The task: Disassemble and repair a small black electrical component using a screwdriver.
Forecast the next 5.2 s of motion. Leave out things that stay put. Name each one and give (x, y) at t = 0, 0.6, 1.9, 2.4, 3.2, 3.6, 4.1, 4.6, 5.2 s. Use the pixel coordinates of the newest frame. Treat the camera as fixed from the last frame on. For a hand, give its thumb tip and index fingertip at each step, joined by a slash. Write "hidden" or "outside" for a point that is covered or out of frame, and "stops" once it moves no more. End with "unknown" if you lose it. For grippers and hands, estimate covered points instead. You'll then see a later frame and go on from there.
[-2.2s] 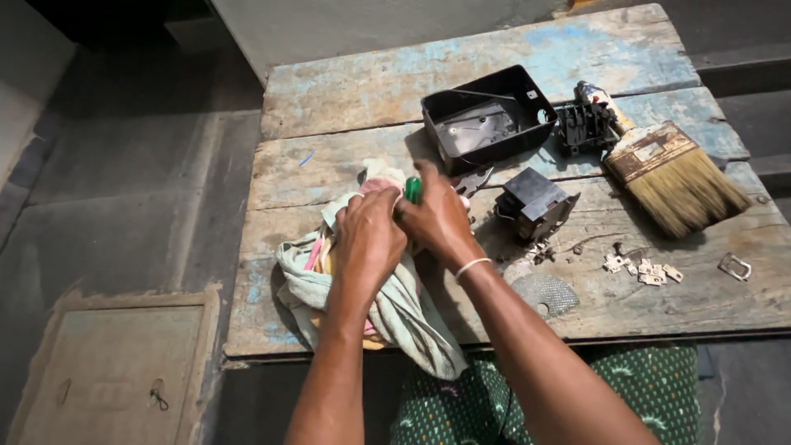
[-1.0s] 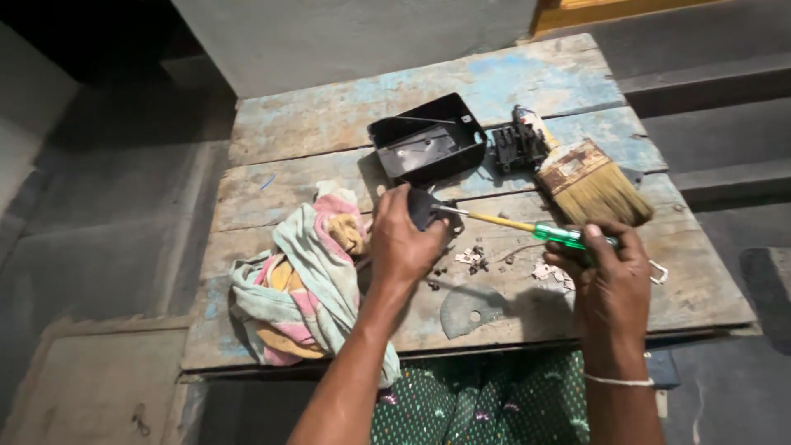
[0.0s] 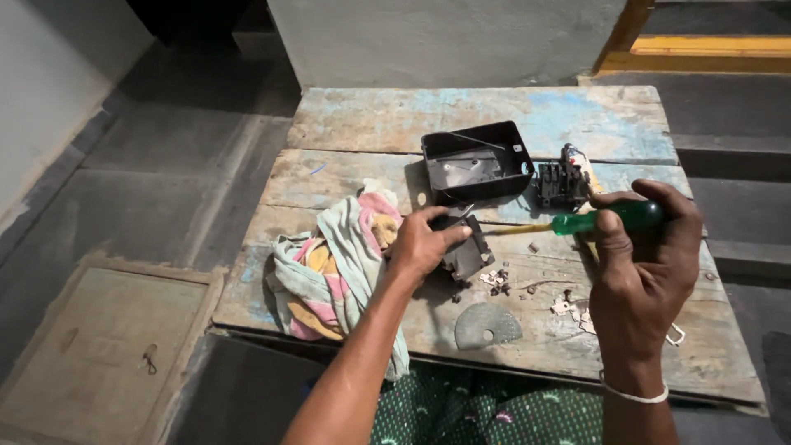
green-handled screwdriver: (566, 225) (514, 212) (516, 214) (513, 216) (522, 223) (522, 227) (529, 224) (528, 230) (530, 234)
right hand: (601, 213)/(631, 196) (541, 207)/(572, 188) (547, 209)/(583, 192) (540, 213)/(577, 192) (538, 219)/(564, 191) (546, 214)/(571, 204) (551, 212)/(578, 195) (538, 219)/(568, 197) (548, 223)/(571, 208)

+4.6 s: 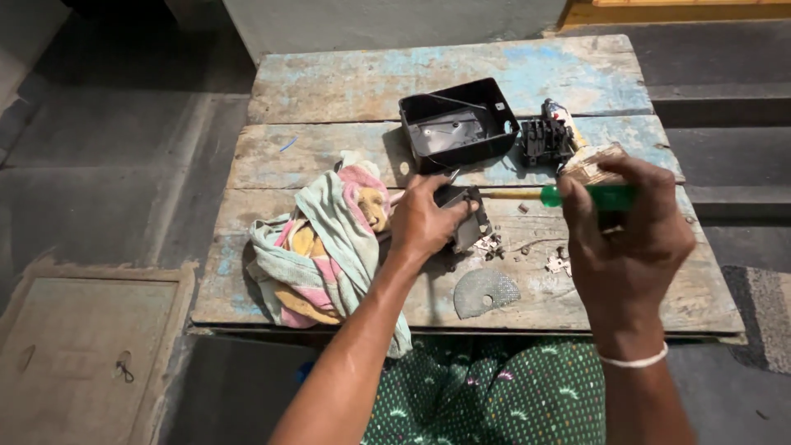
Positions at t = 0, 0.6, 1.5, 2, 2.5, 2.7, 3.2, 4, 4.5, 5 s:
green-handled screwdriver: (552, 195) (553, 199) (554, 209) (560, 205) (553, 210) (555, 211) (553, 210) (565, 208) (565, 209) (565, 202)
right hand: (563, 183)/(596, 159) (572, 187)/(598, 170) (573, 209)/(606, 193) (574, 215)/(603, 189) (565, 212)/(597, 203) (568, 209)/(611, 189) (571, 205)/(608, 189) (590, 207)/(626, 196) (586, 211)/(621, 193) (575, 205)/(613, 178)

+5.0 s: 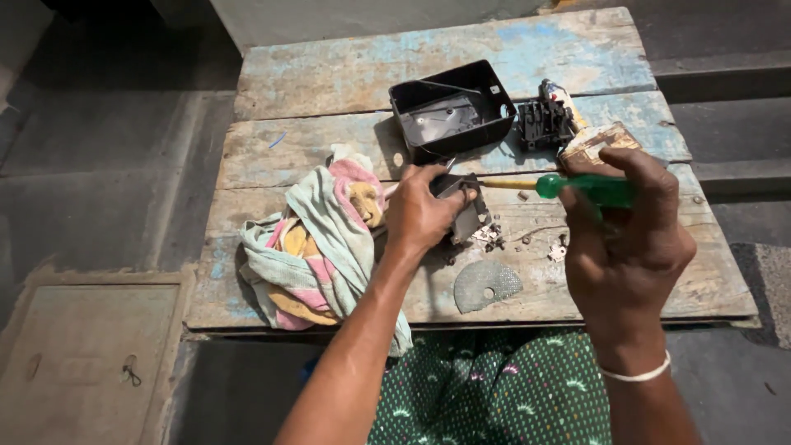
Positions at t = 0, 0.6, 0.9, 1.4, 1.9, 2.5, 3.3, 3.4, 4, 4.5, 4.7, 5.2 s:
green-handled screwdriver: (551, 185) (549, 176) (577, 202) (554, 237) (550, 240) (542, 247) (543, 259) (544, 259) (547, 258) (547, 258) (548, 260) (542, 257)
right hand: (562, 189)/(600, 158) (560, 164)/(605, 153) (610, 191)/(649, 183) (575, 241)/(617, 217) (570, 246)/(609, 220) (559, 270)/(592, 234) (559, 284)/(592, 252) (559, 283)/(591, 251) (563, 279)/(600, 253) (564, 281)/(601, 254) (564, 284)/(600, 257) (564, 282)/(587, 255)

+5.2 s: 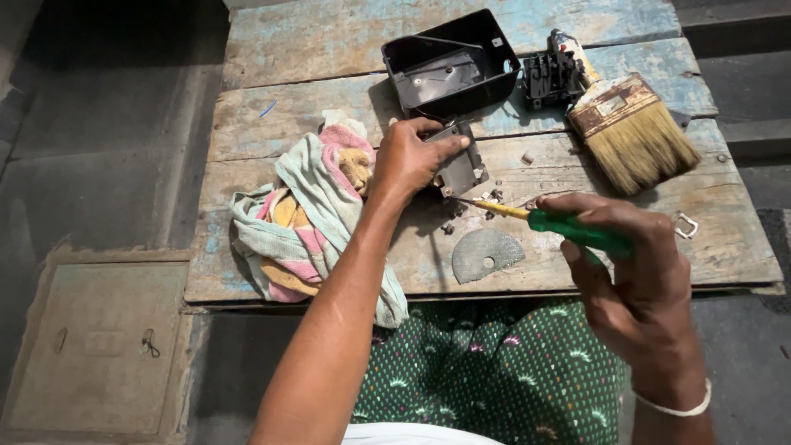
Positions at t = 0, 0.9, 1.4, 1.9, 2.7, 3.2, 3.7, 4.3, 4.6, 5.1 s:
green-handled screwdriver: (540, 220) (556, 220) (556, 226) (563, 226) stops
right hand: (566, 247)/(591, 215) (577, 231)/(623, 219) (582, 248)/(623, 223) (590, 250)/(638, 229) (585, 253)/(630, 233) (584, 250)/(631, 234) (583, 248)/(632, 239) (596, 239)/(642, 237) (594, 238)/(640, 234) (589, 245)/(634, 237)

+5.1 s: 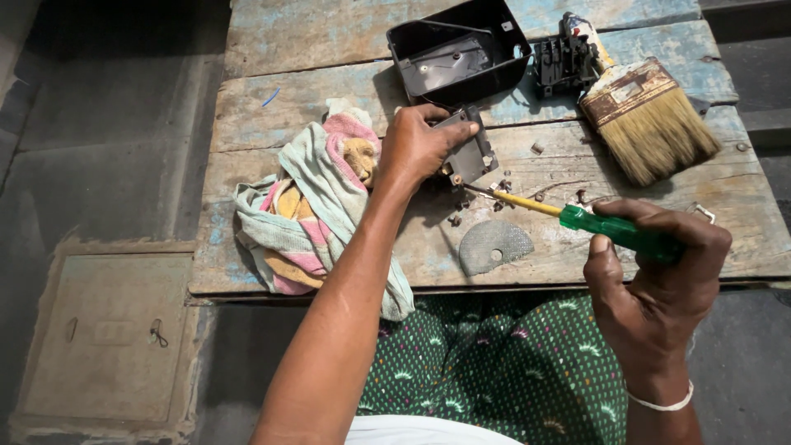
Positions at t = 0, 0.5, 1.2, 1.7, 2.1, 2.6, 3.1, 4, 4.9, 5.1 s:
green-handled screwdriver: (571, 216) (568, 220) (566, 224) (565, 223) (555, 227) (567, 216) (574, 216) (572, 222) (574, 221) (588, 214)
left hand: (476, 128)/(457, 125) (475, 130)/(452, 123) (477, 132)/(454, 123) (476, 131)/(454, 124) (476, 131)/(454, 125) (477, 132)/(451, 123) (475, 129)/(444, 118) (475, 126)/(440, 116) stops
right hand: (598, 237)/(648, 228) (593, 241)/(646, 227) (591, 251)/(641, 232) (591, 244)/(641, 234) (587, 272)/(608, 250) (595, 225)/(628, 207) (605, 216)/(649, 223) (612, 222)/(651, 234) (601, 226)/(649, 222) (609, 221)/(654, 220)

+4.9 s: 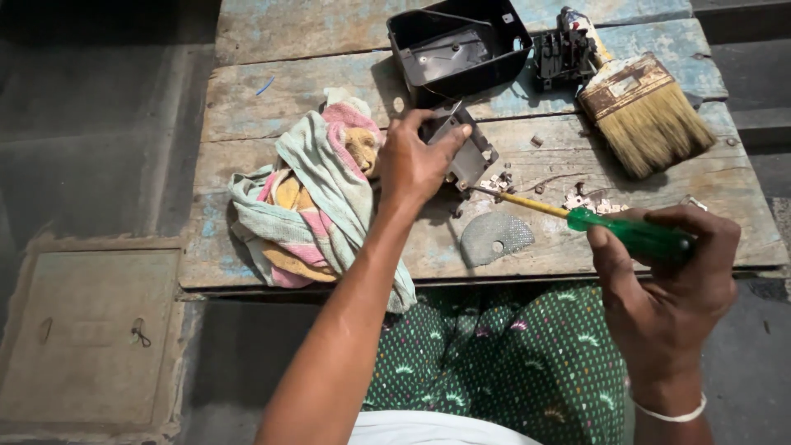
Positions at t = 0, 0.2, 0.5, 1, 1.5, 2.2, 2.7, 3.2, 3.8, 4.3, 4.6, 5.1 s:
green-handled screwdriver: (580, 219) (593, 212) (595, 200) (589, 202) (592, 200) (592, 172) (589, 165) (582, 165) (603, 154) (613, 152) (612, 158) (605, 151)
left hand: (469, 134)/(432, 118) (469, 135)/(435, 114) (469, 133)/(434, 116) (468, 133)/(434, 116) (469, 134)/(434, 116) (470, 134)/(436, 115) (468, 133)/(433, 116) (470, 133)/(438, 115) (470, 130)/(442, 114) (473, 131)/(443, 114) (474, 132)/(440, 113) (474, 149)/(439, 113)
right hand: (607, 223)/(654, 219) (614, 219)/(657, 218) (621, 209)/(669, 212) (614, 217)/(661, 216) (622, 199)/(665, 211) (625, 169)/(672, 160) (605, 161)/(644, 152) (611, 148)/(657, 130) (626, 141)/(662, 114) (651, 130)/(684, 122) (660, 136)/(677, 134) (621, 151)/(639, 116)

